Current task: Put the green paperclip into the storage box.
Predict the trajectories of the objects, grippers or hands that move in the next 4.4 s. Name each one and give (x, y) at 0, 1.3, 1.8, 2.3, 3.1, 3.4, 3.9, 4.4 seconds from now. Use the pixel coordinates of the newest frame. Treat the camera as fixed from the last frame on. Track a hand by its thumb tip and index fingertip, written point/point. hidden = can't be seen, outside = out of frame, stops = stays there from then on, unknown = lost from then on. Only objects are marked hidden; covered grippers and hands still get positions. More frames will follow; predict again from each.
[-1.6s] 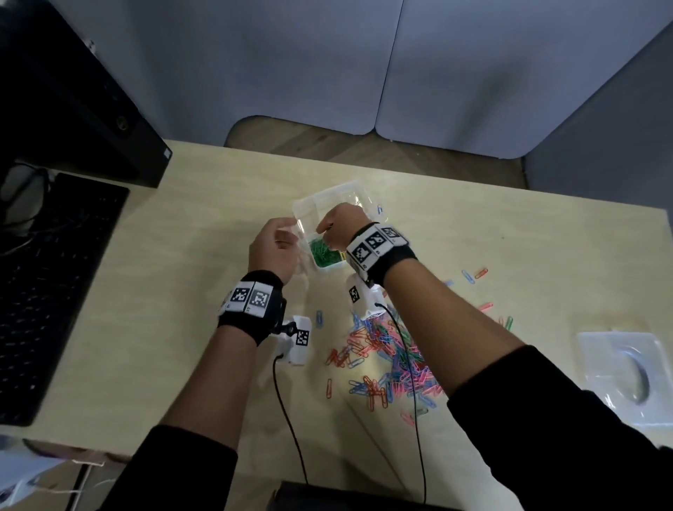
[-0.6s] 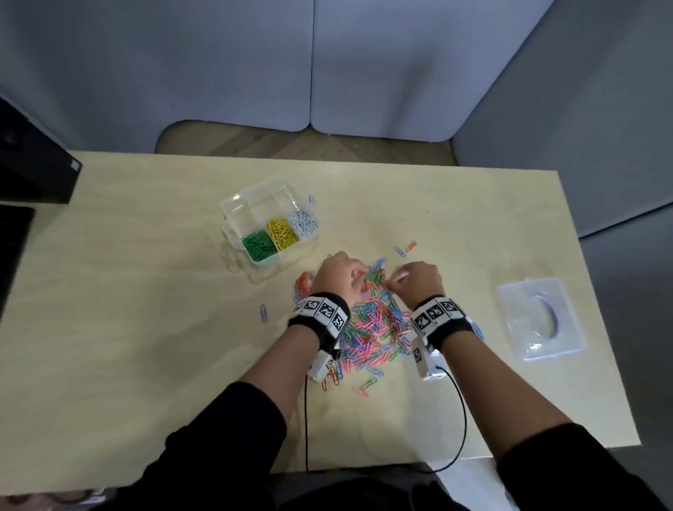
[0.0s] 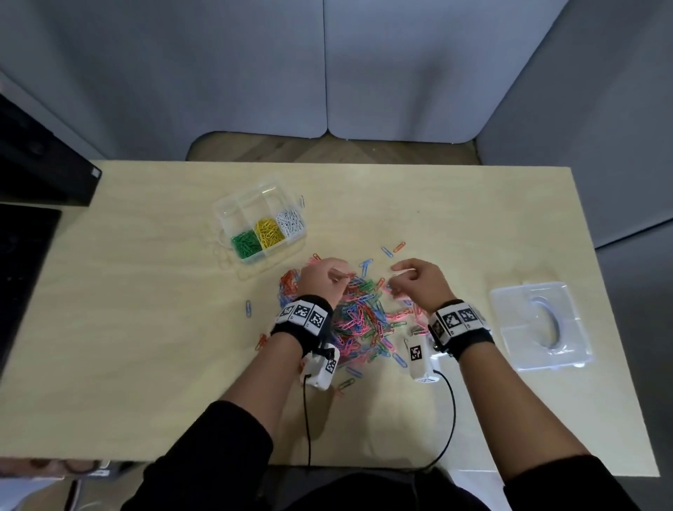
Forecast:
left hand: (346, 279)/(349, 271) (330, 297)/(336, 288) (341, 287)/(338, 289) (331, 286)/(331, 298) (340, 288)/(353, 295) (359, 285)/(366, 297) (362, 287)/(377, 284) (361, 285)/(368, 282)
right hand: (393, 283)/(393, 276) (390, 286)/(383, 274) (376, 305)/(379, 301) (384, 293)/(379, 283) (393, 281)/(391, 277) (437, 283)/(432, 288) (427, 293)/(426, 300) (421, 290)/(413, 278)

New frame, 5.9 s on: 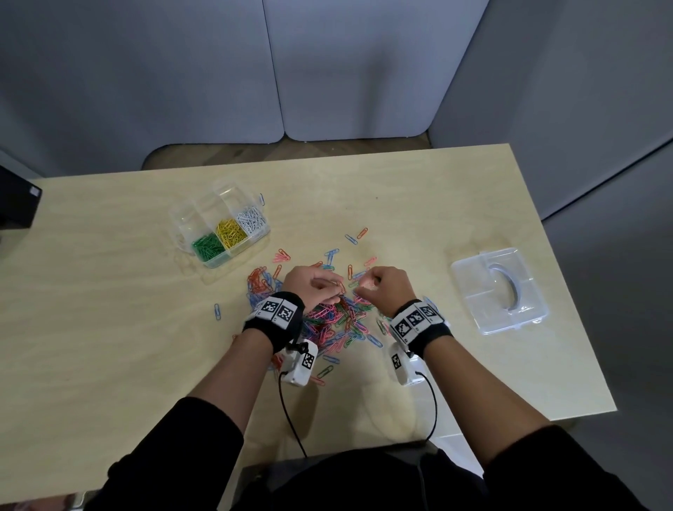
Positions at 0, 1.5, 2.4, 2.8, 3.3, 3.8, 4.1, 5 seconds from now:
bunch of green paperclips: hidden (384, 304) (381, 304) (380, 304) (379, 312) (378, 310) (392, 298) (411, 301)
left hand: (337, 291)/(341, 282) (338, 284)/(337, 286) (338, 288)/(334, 288) (338, 291)/(334, 294) (315, 281)/(319, 287) (338, 289)/(336, 293) (331, 283)/(328, 294) (370, 311)/(366, 314)
right hand: (357, 288)/(362, 286) (372, 307)/(377, 310) (357, 316)/(353, 314) (359, 307)/(364, 309) (354, 317)/(367, 327) (360, 311)/(363, 319) (384, 287)/(372, 279) (377, 274)/(378, 282)

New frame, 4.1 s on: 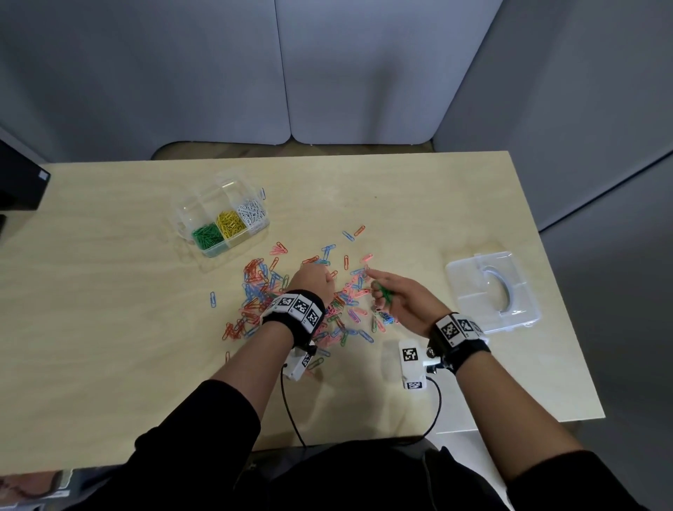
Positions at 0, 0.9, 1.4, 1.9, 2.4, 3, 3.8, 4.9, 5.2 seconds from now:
bunch of green paperclips: (385, 293) (404, 297) (415, 299) (419, 292) (413, 298) (406, 305) (408, 311) (365, 341) (353, 326)
left hand: (327, 277)/(323, 288) (364, 306)/(360, 309) (367, 315)/(361, 321) (367, 296)/(362, 298) (379, 297)/(381, 298) (355, 282)/(350, 287) (358, 320)/(354, 320) (316, 362)/(306, 363) (317, 364)/(313, 364)
right hand: (378, 282)/(366, 274) (372, 270)/(373, 279) (388, 299)/(391, 304) (397, 291)/(400, 294) (383, 314)/(387, 308) (387, 309)/(391, 314) (399, 305)/(400, 300) (349, 347)/(353, 346) (348, 333)/(348, 344)

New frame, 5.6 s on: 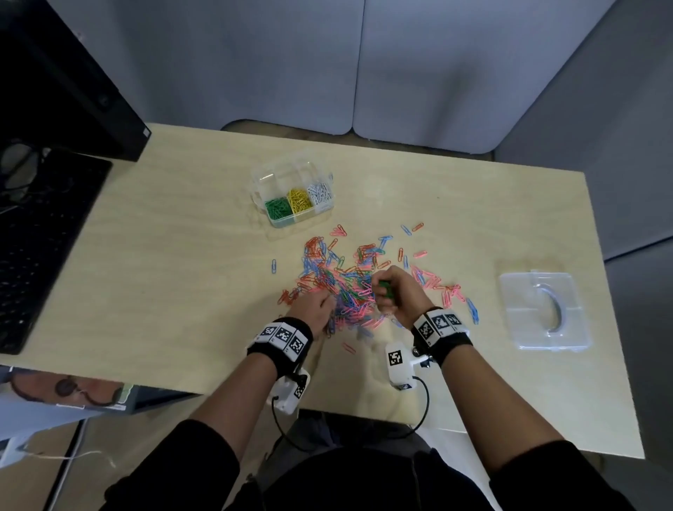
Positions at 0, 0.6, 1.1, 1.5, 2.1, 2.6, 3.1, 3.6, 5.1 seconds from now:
bunch of green paperclips: (388, 288) (373, 285) (366, 281) (360, 278) (371, 285) (370, 281) hidden hidden hidden
left hand: (331, 298)/(332, 311) (358, 297)/(338, 310) (325, 290)/(327, 289) (336, 280)/(333, 284) (333, 267)/(313, 272) (303, 277)/(300, 277) (330, 277)/(318, 284) (307, 271)/(301, 272) (310, 261)/(305, 266)
right hand: (379, 279)/(377, 285) (359, 290)/(362, 294) (374, 278)/(373, 276) (351, 276)/(352, 280) (361, 272)/(358, 276) (360, 252)/(363, 273) (338, 262)/(343, 270) (340, 261)/(345, 269) (344, 274)/(343, 290)

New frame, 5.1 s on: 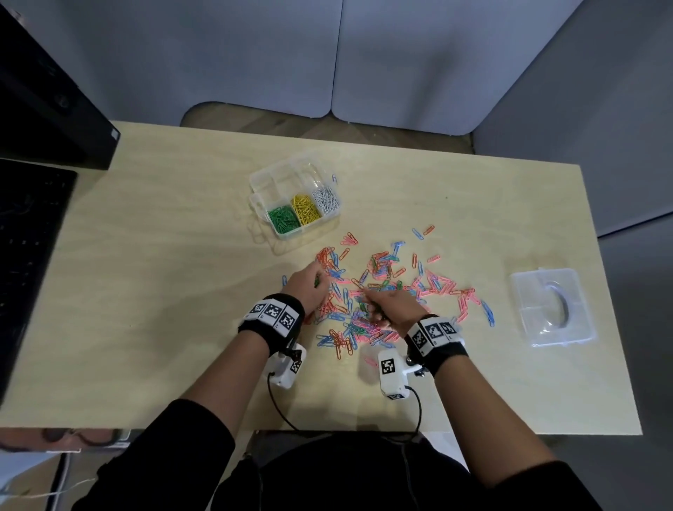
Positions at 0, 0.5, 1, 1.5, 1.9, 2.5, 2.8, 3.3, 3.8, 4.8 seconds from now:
bunch of green paperclips: hidden (381, 302) (380, 301) (407, 323) hidden hidden hidden hidden hidden hidden
left hand: (326, 278)/(321, 284) (304, 285)/(305, 299) (318, 299)/(314, 302) (339, 296)/(336, 305) (403, 370)/(375, 376) (346, 361)/(337, 376) (320, 356)/(324, 374) (324, 325)/(336, 340) (334, 284)/(330, 308) (259, 215)/(262, 189)
right hand: (364, 290)/(365, 307) (375, 288)/(371, 299) (359, 305)/(366, 316) (404, 295)/(395, 307) (417, 322)/(416, 338) (364, 332)/(365, 327) (361, 322)/(369, 327) (360, 325)/(359, 344) (359, 333)/(370, 344) (287, 198)/(295, 204)

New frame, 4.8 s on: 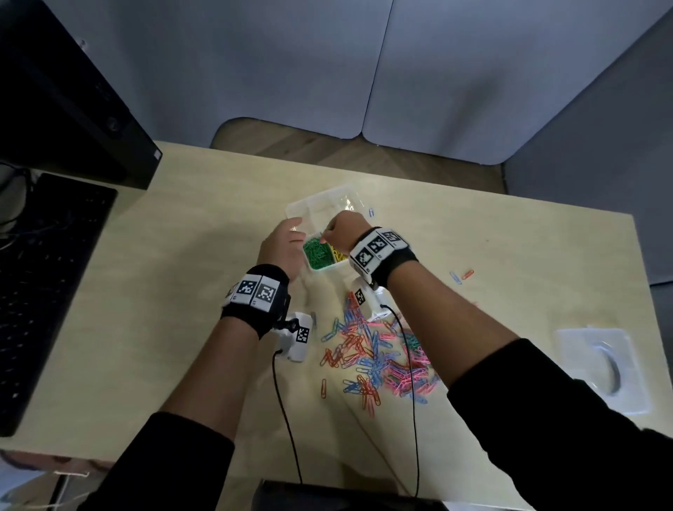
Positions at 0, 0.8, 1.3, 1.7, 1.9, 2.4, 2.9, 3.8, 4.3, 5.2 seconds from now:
small bunch of green paperclips: (412, 342) (412, 342) (412, 342) (412, 342) (412, 342) (412, 342) (424, 336) (444, 343) (456, 347) hidden
left hand: (294, 249)/(299, 222) (344, 323)/(331, 325) (344, 323)/(349, 320) (376, 320)/(388, 325) (405, 326)/(402, 328) (400, 321)/(394, 328) (392, 324)/(405, 323) (387, 327)/(391, 320) (412, 343)/(408, 342) (403, 319)/(395, 337)
right hand: (323, 233)/(330, 239) (406, 309)/(395, 304) (411, 341)/(410, 340) (452, 345)/(444, 337) (456, 338)/(442, 338) (426, 339)/(425, 342) (442, 338)/(434, 324) (427, 331)/(424, 337) (451, 327)/(445, 335) (424, 319)/(427, 327)

